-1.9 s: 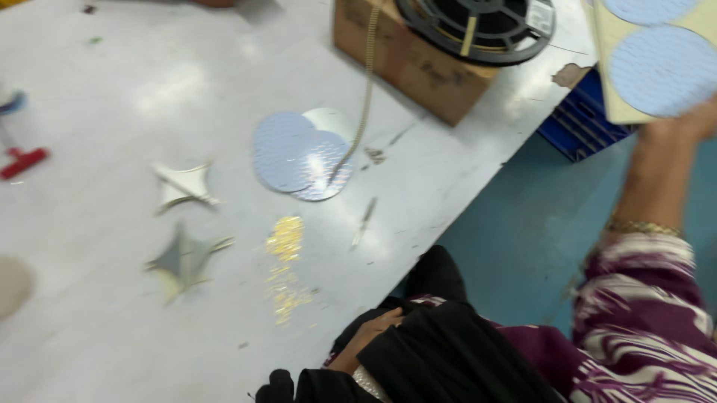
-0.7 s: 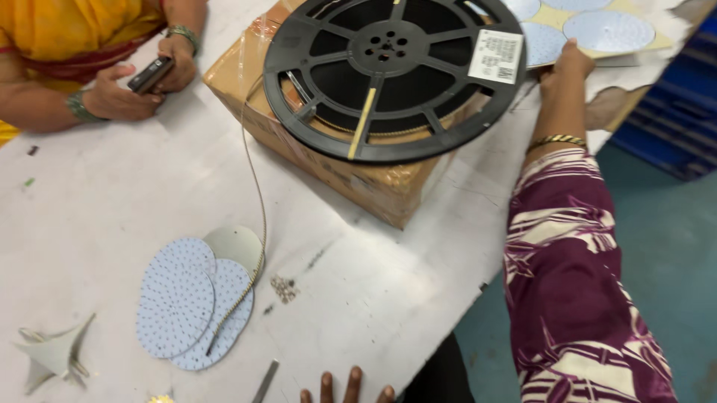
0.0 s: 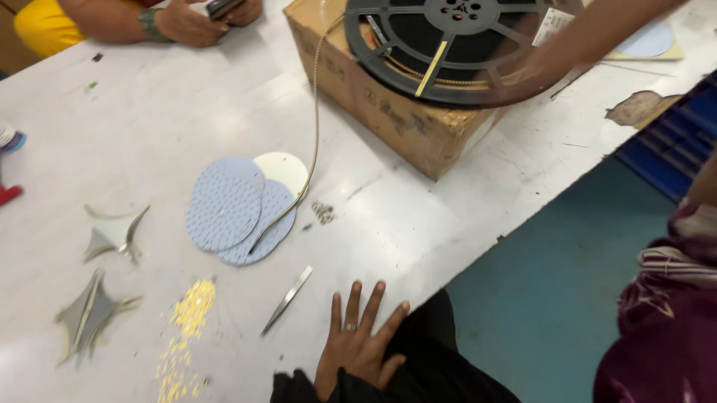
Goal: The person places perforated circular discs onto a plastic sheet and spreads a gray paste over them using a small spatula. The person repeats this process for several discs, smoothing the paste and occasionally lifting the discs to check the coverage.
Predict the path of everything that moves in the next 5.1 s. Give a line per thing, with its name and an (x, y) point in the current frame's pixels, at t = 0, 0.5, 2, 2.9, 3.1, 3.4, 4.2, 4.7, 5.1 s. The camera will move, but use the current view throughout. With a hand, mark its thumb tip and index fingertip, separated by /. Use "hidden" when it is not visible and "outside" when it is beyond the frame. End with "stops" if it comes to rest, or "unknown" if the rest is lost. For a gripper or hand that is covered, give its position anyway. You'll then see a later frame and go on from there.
stack of pale blue perforated discs: (224, 203) (224, 203) (224, 203) (371, 285) (421, 322) (418, 337) (352, 314) (373, 308) (373, 308)
pale blue perforated disc: (267, 224) (267, 224) (267, 224) (324, 301) (358, 303) (359, 327) outside outside (319, 317)
left hand: (401, 364)/(405, 304) (376, 381)/(383, 361) outside (302, 298)/(283, 283) (340, 305)/(309, 292) (348, 323)/(323, 317) outside/(129, 392) outside (300, 315)/(310, 300)
right hand: (457, 198)/(462, 179) (400, 373)/(387, 376) unknown

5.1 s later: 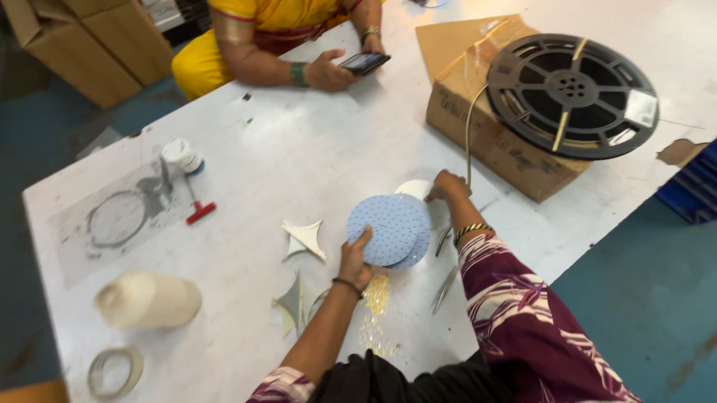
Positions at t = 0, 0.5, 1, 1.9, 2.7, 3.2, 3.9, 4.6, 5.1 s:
stack of pale blue perforated discs: (408, 246) (408, 246) (408, 246) (408, 246) (337, 278) (353, 322) outside outside outside
pale blue perforated disc: (383, 229) (403, 224) (400, 226) (326, 275) (328, 280) (345, 330) outside outside outside
perforated disc with silvery back: (416, 191) (401, 198) (417, 188) (305, 171) (305, 171) (305, 171) (305, 171) hidden hidden
left hand: (365, 227)/(369, 221) (401, 221)/(381, 213) (404, 228)/(371, 211) (322, 268)/(307, 261) (331, 283)/(293, 284) (338, 338)/(327, 324) outside outside outside
right hand: (424, 200)/(440, 183) (421, 201)/(437, 181) (431, 171)/(435, 177) (371, 239)/(368, 223) (333, 266)/(345, 256) (364, 325)/(361, 314) outside outside outside

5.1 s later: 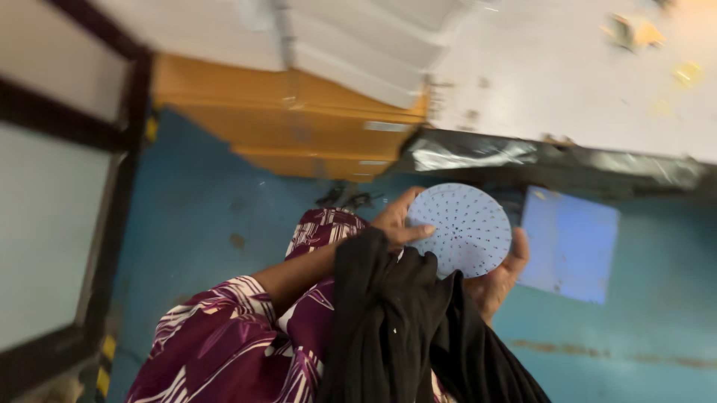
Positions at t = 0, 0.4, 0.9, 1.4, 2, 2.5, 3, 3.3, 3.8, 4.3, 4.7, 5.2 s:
stack of pale blue perforated discs: (459, 229) (274, 109) (326, 61) (319, 54) (373, 79) (490, 75) (584, 83) (600, 60) (572, 52) stops
pale blue perforated disc: (459, 229) (272, 110) (327, 64) (320, 58) (412, 145) (477, 184) (490, 163) (507, 116) (526, 58) (474, 108) stops
clear plastic stencil sheet with gray paste: (517, 22) (517, 22) (517, 22) (517, 22) (517, 22) (517, 22) (517, 22) (517, 22) (517, 22) (517, 22) (475, 35) (478, 18)
left hand: (432, 235)/(437, 203) (255, 131)/(247, 102) (313, 65)/(311, 46) (309, 51)/(313, 46) (367, 68)/(370, 67) (487, 64)/(488, 63) (583, 74)/(574, 65) (575, 54)/(569, 50) (422, 66)/(432, 59) (407, 64)/(418, 63) (412, 69)/(418, 68) (430, 46)/(436, 47)
right hand: (491, 267)/(514, 237) (359, 238)/(359, 225) (341, 59)/(354, 59) (342, 48)/(347, 52) (431, 152)/(429, 150) (466, 198)/(475, 200) (483, 179)/(491, 186) (509, 135)/(519, 140) (530, 80)/(540, 82) (491, 124)/(497, 125) (473, 129)/(486, 133) (458, 124)/(482, 137)

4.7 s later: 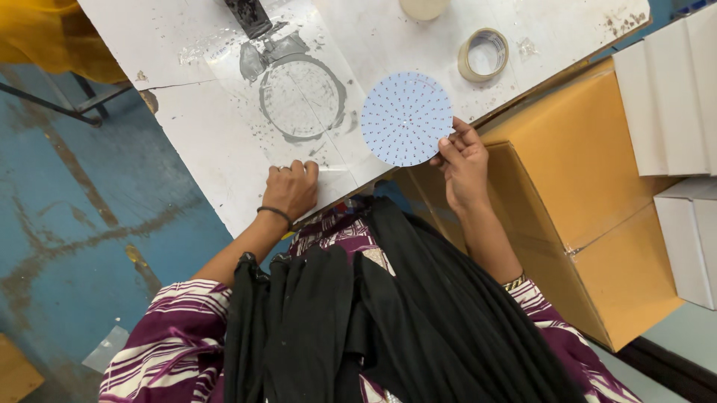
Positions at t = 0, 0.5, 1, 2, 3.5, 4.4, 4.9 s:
pale blue perforated disc: (407, 119) (409, 127) (376, 131) (336, 102) (320, 95) stops
clear plastic stencil sheet with gray paste: (301, 97) (293, 99) (304, 74) (308, 76) (312, 85) (315, 87) (317, 89)
left hand: (306, 181)/(304, 170) (295, 164)/(298, 154) (306, 124)/(318, 108) (332, 171)/(335, 153) stops
right hand: (442, 140)/(447, 119) (432, 163)/(457, 129) (379, 174)/(392, 146) (360, 130)/(361, 100) (364, 112)/(364, 69) (361, 112)/(364, 96) (360, 110)/(362, 91)

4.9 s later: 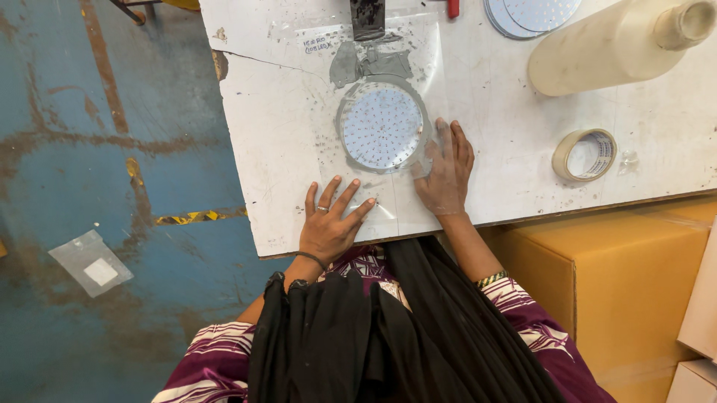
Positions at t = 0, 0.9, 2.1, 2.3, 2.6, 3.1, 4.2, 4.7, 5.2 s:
right hand: (417, 161)/(427, 141) (418, 159)/(439, 123) (419, 160)/(428, 133) (417, 161)/(425, 139) (416, 160)/(427, 134) stops

